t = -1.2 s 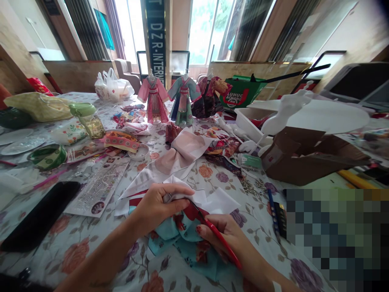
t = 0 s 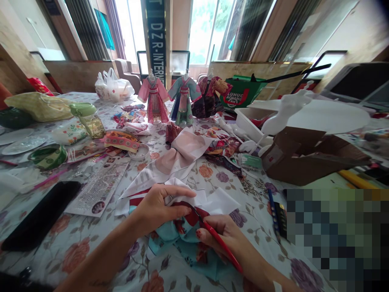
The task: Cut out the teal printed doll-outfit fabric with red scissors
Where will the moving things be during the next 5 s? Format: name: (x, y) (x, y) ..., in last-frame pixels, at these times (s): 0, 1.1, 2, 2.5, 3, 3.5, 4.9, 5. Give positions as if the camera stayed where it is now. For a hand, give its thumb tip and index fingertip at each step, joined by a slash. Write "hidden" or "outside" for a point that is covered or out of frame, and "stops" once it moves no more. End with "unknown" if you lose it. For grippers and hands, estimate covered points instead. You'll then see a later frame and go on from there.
red-handled scissors: (210, 228) (210, 229) (209, 229) (209, 229) (221, 225) (241, 207) (223, 217) (225, 214)
teal printed doll-outfit fabric: (184, 235) (184, 235) (184, 235) (184, 236) (187, 233) (195, 220) (184, 223) (185, 223)
left hand: (193, 210)/(197, 197) (192, 214)/(197, 199) (193, 213)/(197, 199) (192, 215)/(197, 200) (192, 200)/(194, 185) (184, 188)/(184, 198) (173, 175)/(174, 171) (181, 189)/(179, 181)
right hand: (193, 231)/(209, 247) (192, 236)/(207, 248) (193, 235)/(207, 248) (193, 234)/(204, 251) (204, 226)/(215, 242) (228, 204)/(240, 228) (204, 209)/(231, 224) (206, 207)/(232, 221)

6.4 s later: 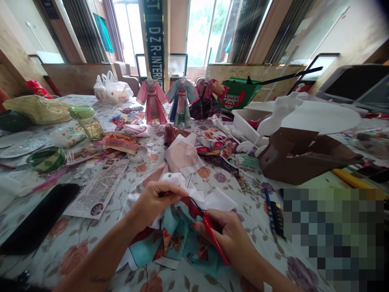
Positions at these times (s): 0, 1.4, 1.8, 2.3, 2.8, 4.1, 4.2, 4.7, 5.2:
left hand: (183, 195)/(188, 194) (189, 202)/(191, 189) stops
right hand: (194, 223)/(214, 234) (195, 223)/(210, 239) (193, 226)/(209, 240) (194, 224)/(207, 242) (194, 226)/(208, 241) (195, 224)/(211, 242) (194, 224)/(209, 242) (193, 224)/(208, 241) (193, 224)/(205, 241)

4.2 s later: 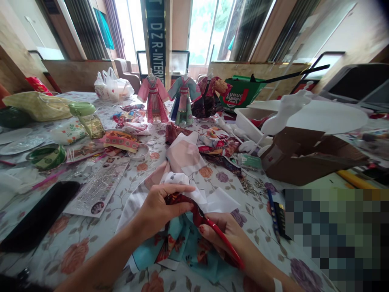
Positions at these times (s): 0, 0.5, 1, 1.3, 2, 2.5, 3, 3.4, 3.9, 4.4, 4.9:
right hand: (198, 225)/(212, 243) (197, 225)/(211, 242) (196, 225)/(208, 242) (196, 223)/(211, 241) (196, 226)/(212, 244) (195, 227)/(211, 242) (194, 229)/(211, 243) (195, 228)/(209, 244) (195, 228)/(209, 243) (194, 227)/(214, 243) (194, 236)/(208, 244)

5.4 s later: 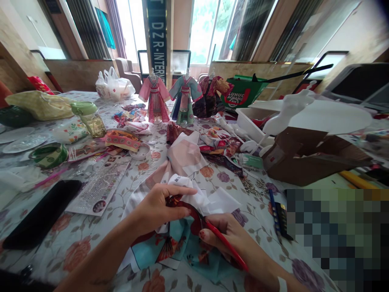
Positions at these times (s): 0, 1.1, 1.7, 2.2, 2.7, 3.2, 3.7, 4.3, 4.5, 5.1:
red-handled scissors: (213, 230) (224, 222) (226, 215) (219, 226) (217, 228) (212, 227) (212, 226) (213, 223) stops
teal printed doll-outfit fabric: (181, 236) (183, 234) (184, 226) (180, 228) (180, 230) (179, 231) (179, 232) stops
left hand: (191, 212)/(197, 193) (193, 207)/(196, 185) (176, 174)/(177, 164) (175, 175)/(175, 158) (182, 189)/(188, 191) (187, 194)/(189, 190) (190, 196)/(190, 191) (195, 201)/(194, 190) stops
right hand: (197, 233)/(208, 247) (214, 226)/(229, 248) (209, 210)/(228, 235) (200, 228)/(220, 239) (200, 227)/(219, 241) (196, 229)/(221, 239) (194, 226)/(216, 237) (201, 224)/(215, 241) (199, 226)/(217, 242) (202, 225)/(217, 243)

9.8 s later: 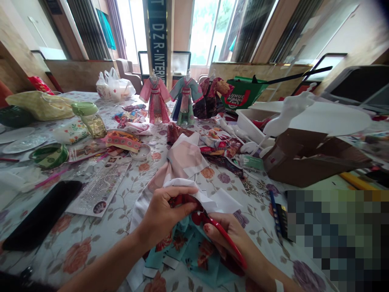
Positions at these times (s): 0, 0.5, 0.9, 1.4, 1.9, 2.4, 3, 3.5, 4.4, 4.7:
right hand: (203, 224)/(217, 243) (200, 227)/(218, 243) (200, 225)/(219, 243) (201, 225)/(219, 243) (205, 230)/(217, 247) (205, 229)/(218, 247) (205, 229)/(214, 246) (204, 227)/(218, 246) (201, 230)/(214, 247) (199, 232)/(214, 246)

